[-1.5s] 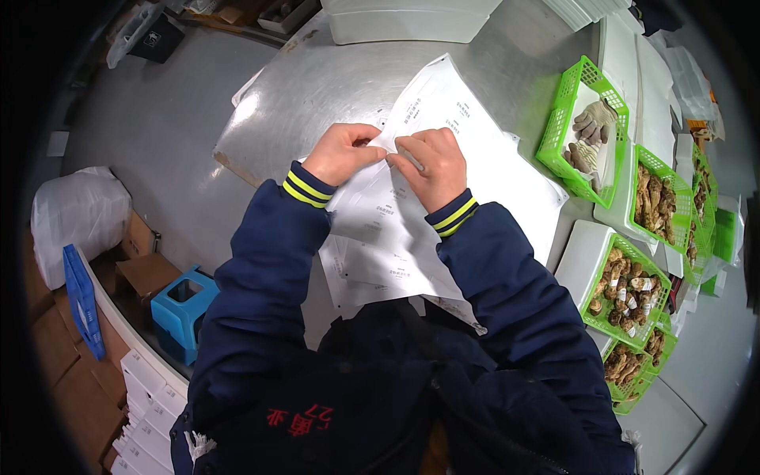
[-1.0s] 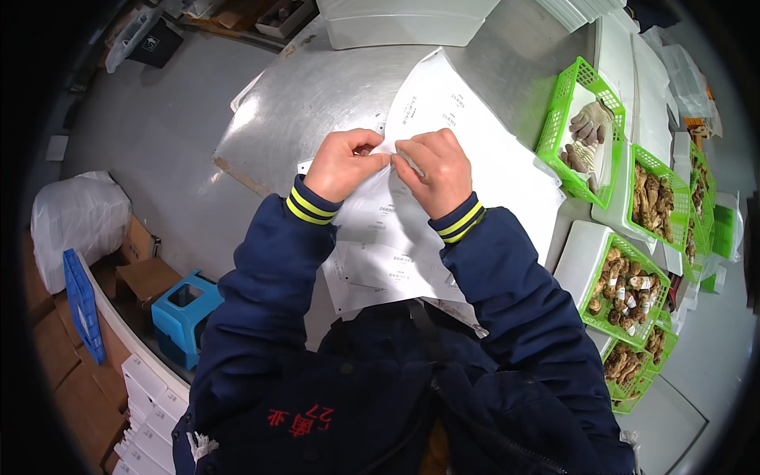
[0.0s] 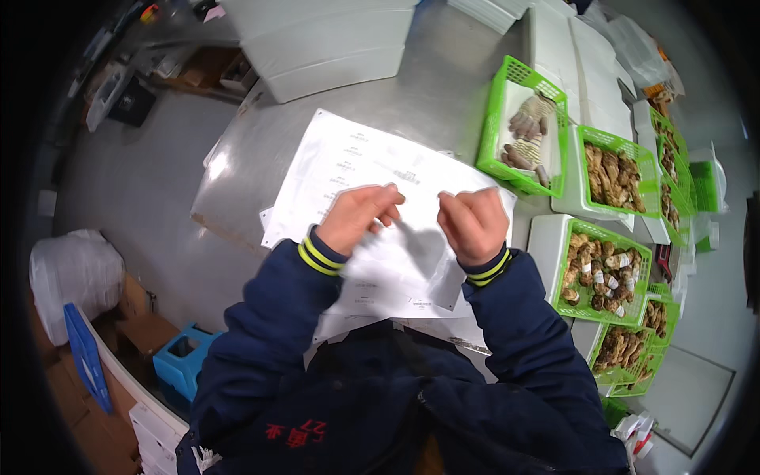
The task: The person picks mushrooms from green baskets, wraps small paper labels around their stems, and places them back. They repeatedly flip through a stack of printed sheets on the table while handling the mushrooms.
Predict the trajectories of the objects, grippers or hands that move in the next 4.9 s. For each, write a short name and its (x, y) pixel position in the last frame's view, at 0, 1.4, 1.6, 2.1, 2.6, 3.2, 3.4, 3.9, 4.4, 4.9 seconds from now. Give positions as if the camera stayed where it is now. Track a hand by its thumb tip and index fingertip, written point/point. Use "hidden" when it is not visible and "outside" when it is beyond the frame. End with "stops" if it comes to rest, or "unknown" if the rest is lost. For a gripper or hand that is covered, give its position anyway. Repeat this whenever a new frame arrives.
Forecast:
white paper label strip: (405, 176) (573, 280) (608, 278) (622, 292) (624, 288) (620, 271) (615, 277) (602, 280) (598, 284) (601, 292)
mushroom with broad brown cap: hidden (591, 282) (591, 282) (596, 279) (600, 276) (597, 270) (596, 271) (609, 281) (603, 279) (613, 292)
left hand: (388, 189)/(392, 193) (576, 300)/(569, 297) (576, 281)/(573, 269) (570, 273)/(570, 258) (598, 264)/(597, 242) (597, 270)/(597, 259) (593, 266)/(595, 259) (600, 289)/(602, 271) (598, 273)/(596, 273) (603, 278)/(609, 291)
right hand: (452, 207)/(449, 198) (582, 311)/(580, 308) (606, 311)/(605, 311) (615, 323)/(613, 321) (617, 319)/(616, 316) (620, 305)/(616, 304) (620, 304)/(615, 305) (612, 301)/(608, 307) (606, 300)/(604, 304) (606, 298)/(603, 301)

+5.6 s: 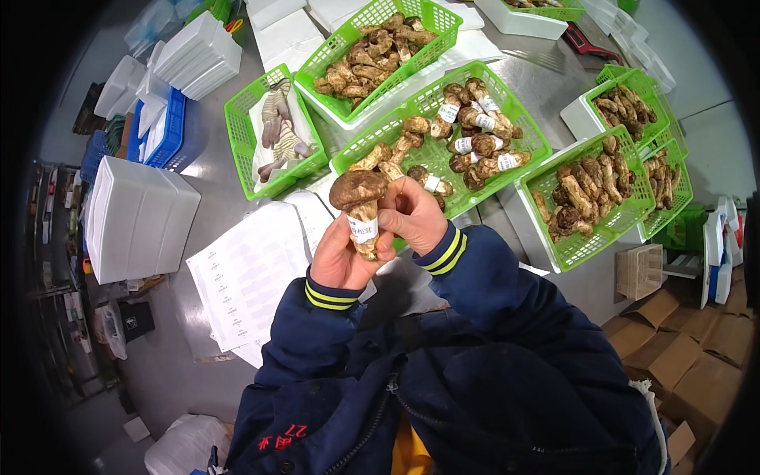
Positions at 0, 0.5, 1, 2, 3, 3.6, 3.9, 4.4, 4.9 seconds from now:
white paper label strip: (363, 228) (364, 196) (374, 180) (385, 230) (421, 169) hidden hidden hidden hidden
white paper label strip: hidden hidden hidden hidden hidden (250, 324) (250, 327) (229, 334) (223, 330)
mushroom with broad brown cap: (361, 211) (359, 186) (373, 173) (384, 228) (417, 172) hidden hidden hidden hidden
left hand: (339, 211)/(375, 202) (342, 190)/(358, 185) (357, 182)/(366, 180) (370, 232)/(399, 219) (348, 286)/(356, 279) (252, 342)/(253, 343) (235, 336)/(242, 340) (227, 345)/(233, 343) (221, 342)/(226, 337)
right hand: (378, 218)/(387, 203) (384, 205)/(390, 192) (374, 209)/(389, 175) (415, 244)/(370, 254) (407, 192)/(418, 184) (276, 322)/(281, 316) (250, 330)/(248, 329) (225, 341)/(224, 335) (222, 335)/(220, 332)

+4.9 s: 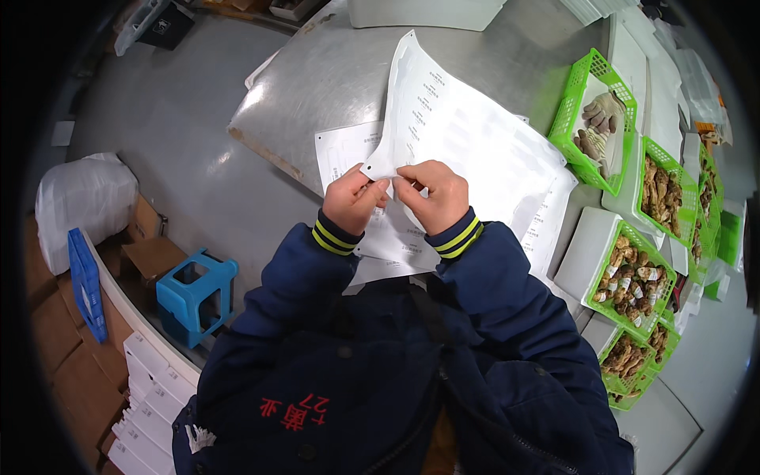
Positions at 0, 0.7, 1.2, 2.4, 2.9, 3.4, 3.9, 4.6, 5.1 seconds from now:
white printed label sheet: (465, 142) (443, 147) (464, 152) stops
white paper label strip: (401, 173) (439, 158) (550, 217) (644, 305) (662, 306) (655, 284) (649, 279) (654, 303) (653, 305)
mushroom with small round cap: (620, 241) (620, 241) (620, 241) (620, 241) (636, 250) (650, 269) (649, 267) (657, 292) (655, 293)
left hand: (383, 183)/(389, 182) (346, 173)/(347, 173) (536, 241)/(532, 232) (617, 254)/(625, 241) (630, 264)/(632, 247) (640, 286)/(640, 269) (646, 260)/(641, 257) (647, 273)/(652, 287) (647, 276)/(651, 289)
right hand: (405, 181)/(404, 174) (475, 159)/(468, 160) (538, 252)/(549, 248) (638, 328)/(639, 326) (645, 331)/(651, 326) (647, 306)/(648, 296) (642, 298)/(641, 288) (644, 296)/(642, 291) (642, 294)/(642, 281)

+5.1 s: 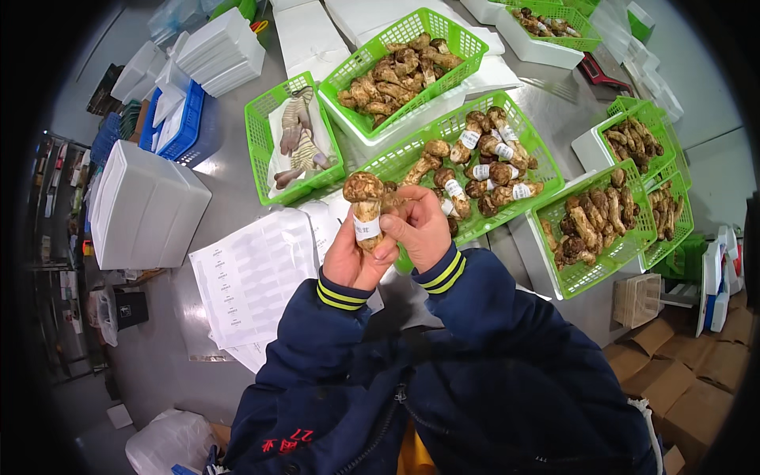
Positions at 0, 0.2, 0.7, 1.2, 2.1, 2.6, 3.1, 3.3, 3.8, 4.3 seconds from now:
white paper label strip: (367, 227) (366, 216) (383, 197) (382, 211) (464, 178) (469, 188) stops
white paper label strip: (231, 325) (231, 325) (231, 325) (231, 325) (231, 325) (231, 325) (245, 317) (239, 318) (230, 324) (211, 332)
mushroom with small round cap: (366, 210) (366, 201) (378, 189) (381, 200) (460, 177) (465, 187) stops
left hand: (351, 207)/(381, 202) (345, 202)/(372, 193) (366, 199)/(363, 186) (372, 213)/(359, 186) (348, 224)/(360, 221) (327, 309)/(332, 300) (236, 336)/(237, 342) (225, 332)/(217, 340) (221, 321)/(219, 321) (220, 333)/(218, 315)
right hand: (381, 219)/(399, 194) (384, 219)/(396, 204) (381, 229)/(397, 194) (385, 233)/(376, 210) (462, 201)/(475, 183) (352, 263)/(363, 263) (265, 322)/(278, 328) (256, 328)/(267, 330) (271, 321)/(274, 317) (229, 334)/(226, 326)

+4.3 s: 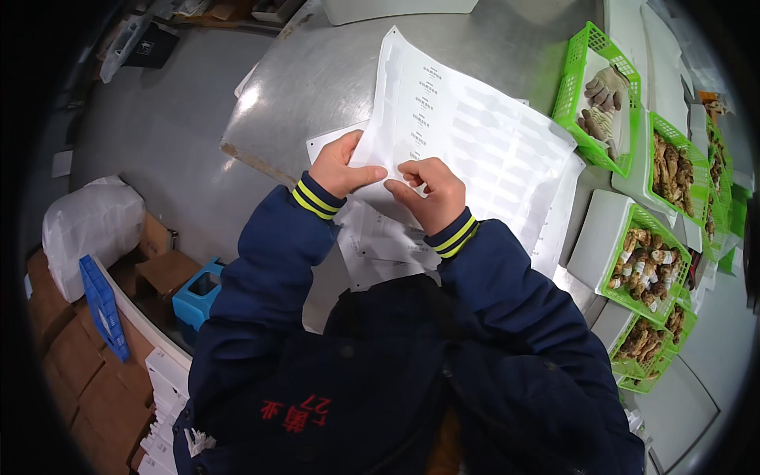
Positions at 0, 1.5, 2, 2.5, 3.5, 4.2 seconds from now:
white printed label sheet: (465, 142) (484, 156) stops
white paper label strip: (412, 173) (660, 294) (665, 324) (687, 327) (695, 335) (689, 311)
mushroom with long thick stem: (632, 229) (632, 229) (632, 229) (632, 229) (656, 247) (648, 251)
left hand: (383, 170)/(385, 138) (592, 251)/(587, 247) (621, 290)/(620, 286) (634, 235)/(635, 216) (655, 256)/(651, 244) (639, 272)/(641, 252)
right hand: (396, 184)/(405, 171) (618, 277)/(635, 267) (635, 298)/(635, 291) (653, 314)/(654, 314) (663, 320)/(662, 317) (655, 291)/(650, 292)

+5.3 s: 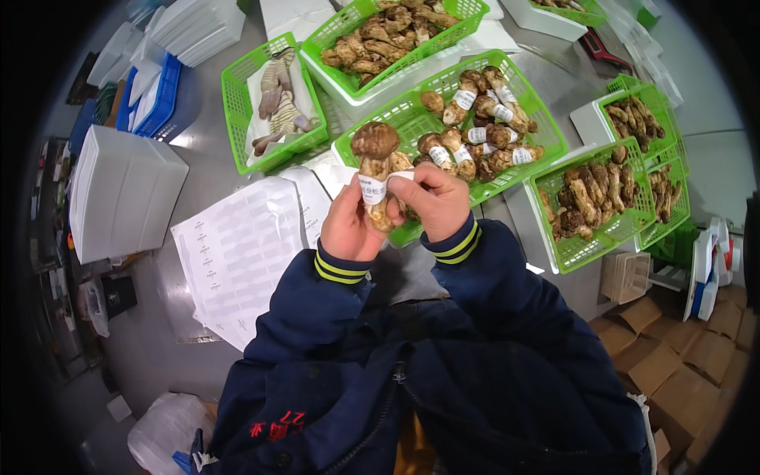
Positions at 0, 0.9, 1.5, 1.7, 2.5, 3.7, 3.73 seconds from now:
white paper label strip: (373, 189) (371, 205) (381, 189) (384, 179) (396, 179) (393, 191) (395, 193)
mushroom with long thick stem: (375, 173) (375, 189) (389, 169) (395, 163) (395, 169) (391, 192) (394, 196)
left hand: (351, 177)/(384, 173) (361, 185)/(404, 172) (362, 175)/(385, 164) (368, 168)/(379, 155) (375, 172)/(369, 150) (383, 196)/(410, 177) (384, 199)/(412, 182)
right hand: (395, 183)/(394, 191) (388, 200)/(398, 154) (395, 209)/(404, 190) (381, 217)/(401, 182) (392, 211)/(392, 182) (415, 228)/(379, 213) (419, 229)/(379, 217)

